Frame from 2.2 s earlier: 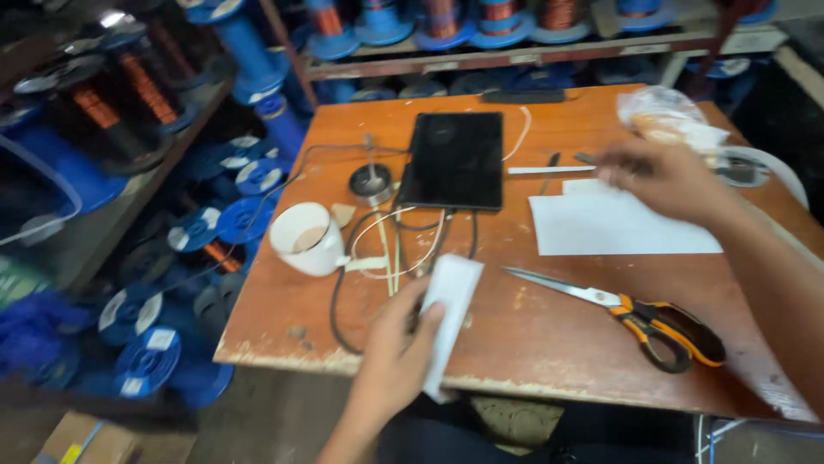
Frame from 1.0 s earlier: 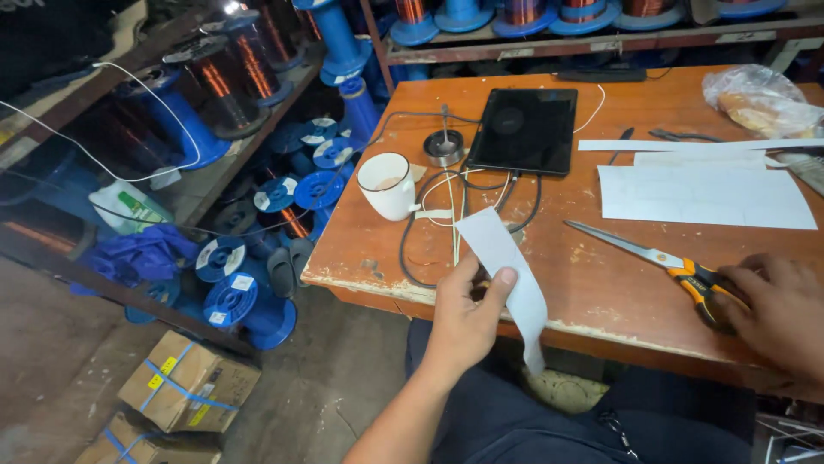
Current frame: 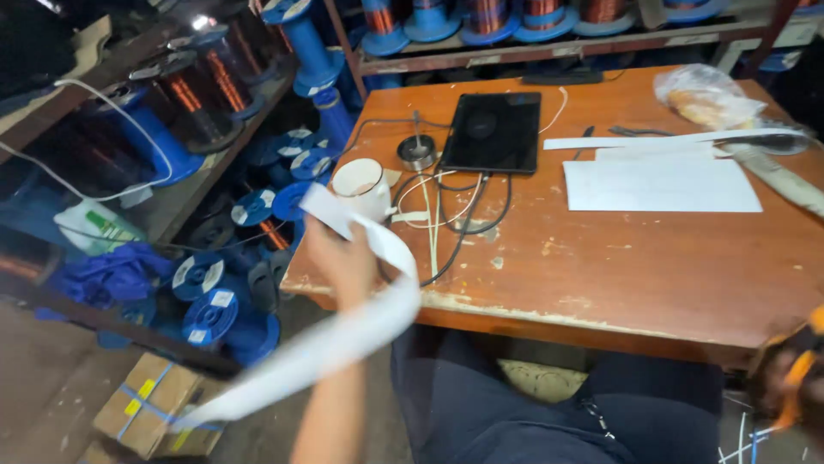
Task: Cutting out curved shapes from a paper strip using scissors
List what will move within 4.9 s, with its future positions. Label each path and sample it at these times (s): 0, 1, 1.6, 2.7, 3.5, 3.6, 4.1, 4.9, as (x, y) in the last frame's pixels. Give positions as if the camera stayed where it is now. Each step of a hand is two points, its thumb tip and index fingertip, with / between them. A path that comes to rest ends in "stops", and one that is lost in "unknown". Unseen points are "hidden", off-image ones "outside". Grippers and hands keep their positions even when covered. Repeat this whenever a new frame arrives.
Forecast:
orange and black scissors: (665, 289) (604, 335) (585, 228) (597, 355) stops
white paper strip with traced curves: (386, 309) (407, 288) (437, 281) (499, 305) stops
left hand: (355, 215)/(317, 204) (283, 204)/(233, 189) (527, 327)/(541, 312) (559, 302)/(547, 296) (554, 302)/(549, 299) stops

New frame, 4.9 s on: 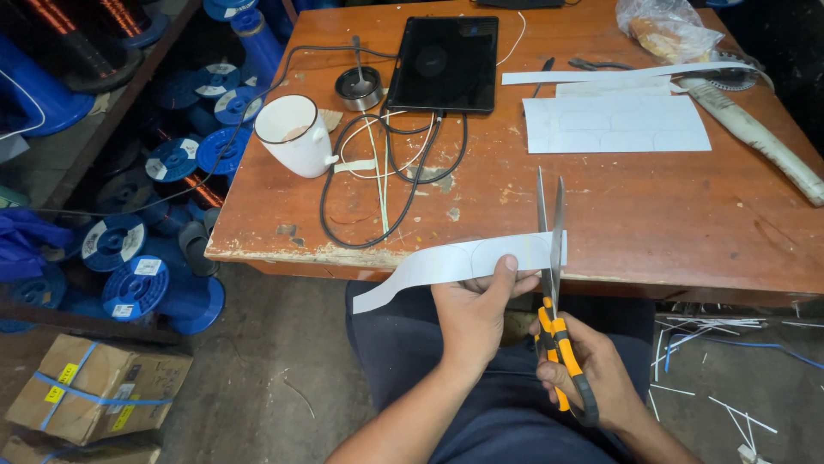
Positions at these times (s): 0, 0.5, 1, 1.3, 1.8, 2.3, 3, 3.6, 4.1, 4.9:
orange and black scissors: (552, 312) (552, 315) (551, 317) (549, 319) (550, 316) (556, 317) (551, 326) (549, 334) stops
white paper strip with traced curves: (451, 263) (451, 262) (449, 254) (448, 248) (447, 251) (455, 259) (451, 240) (457, 225) (464, 219) (469, 210)
left hand: (511, 258)/(508, 256) (514, 260)/(516, 261) (509, 259)/(499, 254) (506, 257)/(501, 256) (510, 261)/(507, 260) (518, 271)/(516, 273) (507, 270)/(497, 270) (503, 263)/(490, 268) (501, 262)/(492, 250) (497, 259)/(485, 239)
right hand: (534, 366)/(530, 336) (533, 369)/(531, 338) (531, 371)/(530, 344) (532, 372)/(530, 348) (537, 378)/(530, 346) (550, 376)/(531, 342) (542, 382)/(533, 349) (540, 391)/(535, 361) (538, 394)/(536, 368) (533, 394)/(534, 367)

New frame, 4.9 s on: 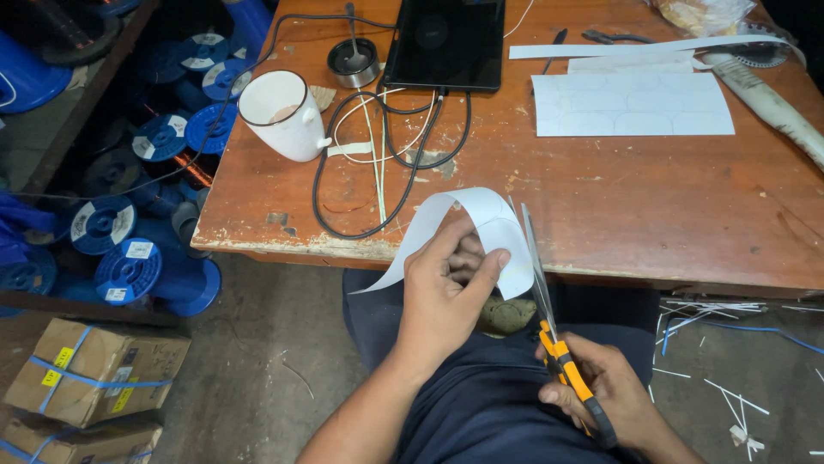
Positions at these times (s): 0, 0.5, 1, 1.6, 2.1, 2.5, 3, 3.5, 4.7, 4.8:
white paper strip with traced curves: (474, 202) (474, 200) (474, 183) (483, 182) (484, 183) (481, 182) (482, 180) (501, 187) (530, 186) (530, 186)
left hand: (503, 256)/(491, 234) (506, 255)/(491, 227) (504, 257)/(491, 212) (511, 267)/(500, 215) (511, 267)/(500, 215) (510, 267)/(499, 214) (510, 267)/(494, 208) (511, 280)/(510, 214) (526, 285)/(529, 260) (527, 286)/(530, 260)
right hand: (537, 393)/(538, 364) (535, 391)/(535, 365) (531, 393)/(530, 365) (531, 387)/(534, 364) (531, 387)/(534, 364) (527, 387)/(533, 365) (528, 390)/(530, 362) (537, 398)/(531, 361) (539, 394)/(521, 338) (540, 393)/(522, 339)

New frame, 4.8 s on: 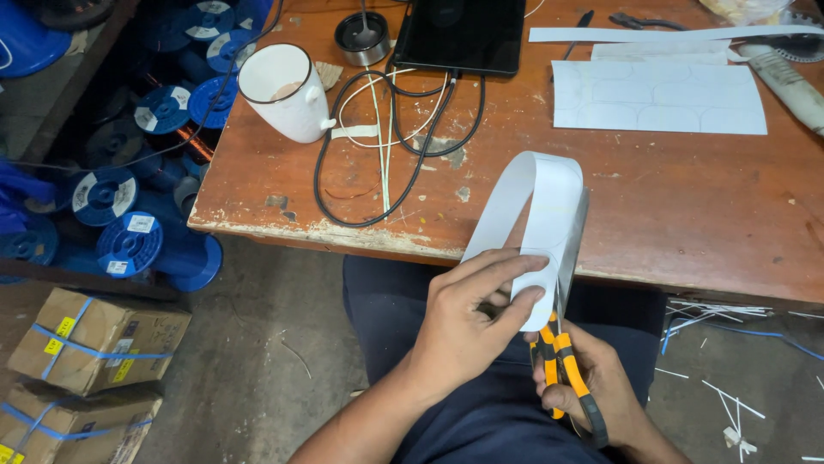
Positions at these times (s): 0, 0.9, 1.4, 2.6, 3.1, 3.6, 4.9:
orange and black scissors: (554, 330) (555, 329) (553, 329) (556, 330) (561, 337) (556, 337) (554, 306)
white paper strip with traced curves: (548, 183) (553, 179) (550, 190) (561, 214) (572, 236) (571, 243) (636, 273)
left hand: (537, 289)/(543, 262) (538, 290)/(546, 261) (530, 291)/(539, 271) (518, 291)/(537, 273) (511, 292)/(531, 276) (504, 291)/(529, 279) (499, 240)/(527, 237)
right hand: (543, 400)/(526, 340) (547, 391)/(527, 342) (542, 393)/(528, 350) (542, 392)/(541, 358) (545, 398)/(546, 364) (543, 399)/(543, 368) (537, 349)/(545, 330)

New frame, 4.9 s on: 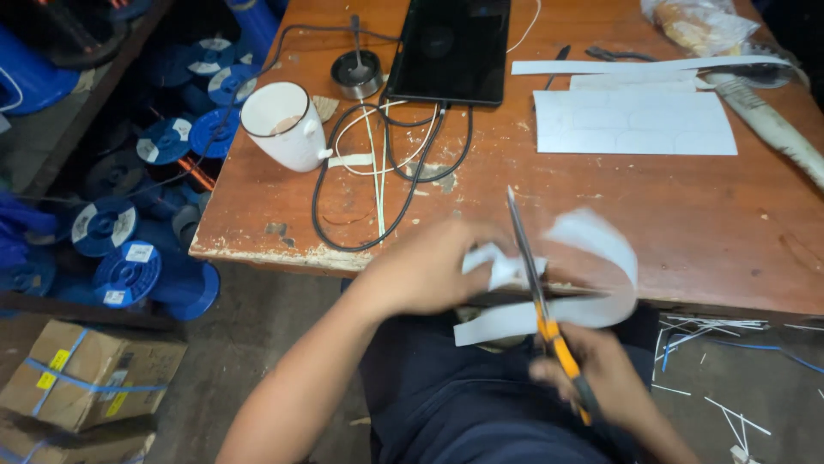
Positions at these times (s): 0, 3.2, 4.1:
orange and black scissors: (546, 325) hidden (708, 213)
white paper strip with traced curves: (615, 290) (470, 349) (427, 313)
small rounded white paper cutout: (500, 266) (462, 230) (462, 230)
left hand: (487, 262)/(514, 258) (396, 370)/(403, 342) (490, 340)/(471, 282)
right hand: (531, 368)/(538, 349) (564, 331)/(549, 319) (549, 332)/(541, 323)

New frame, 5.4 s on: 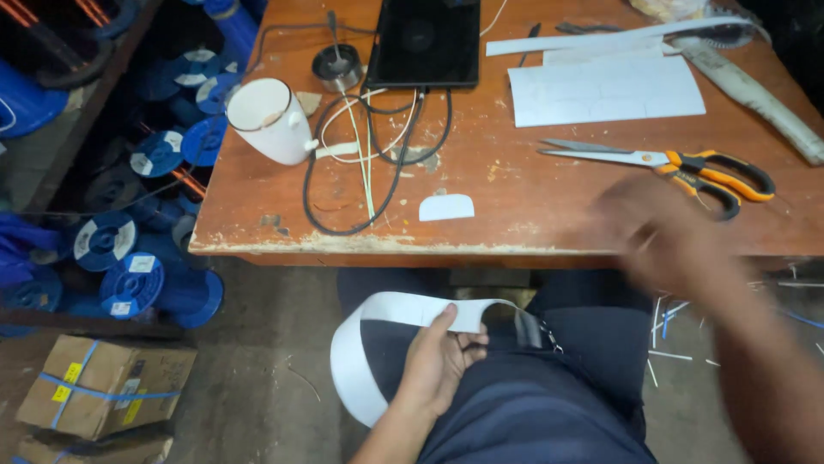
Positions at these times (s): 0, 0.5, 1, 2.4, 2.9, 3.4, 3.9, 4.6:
orange and black scissors: (669, 162) hidden hidden (479, 301) (482, 303) (478, 302) (479, 303) (480, 313)
white paper strip with traced curves: (386, 307) (395, 320) (410, 296) (403, 274) (403, 284) (400, 283) (397, 279) (389, 272)
left hand: (455, 311)/(475, 322) (443, 321)/(446, 343) (467, 291)/(453, 280) (458, 257)/(439, 241) (460, 261)/(444, 254) (459, 261)/(446, 264) (460, 261)/(444, 253) (451, 265)/(430, 251)

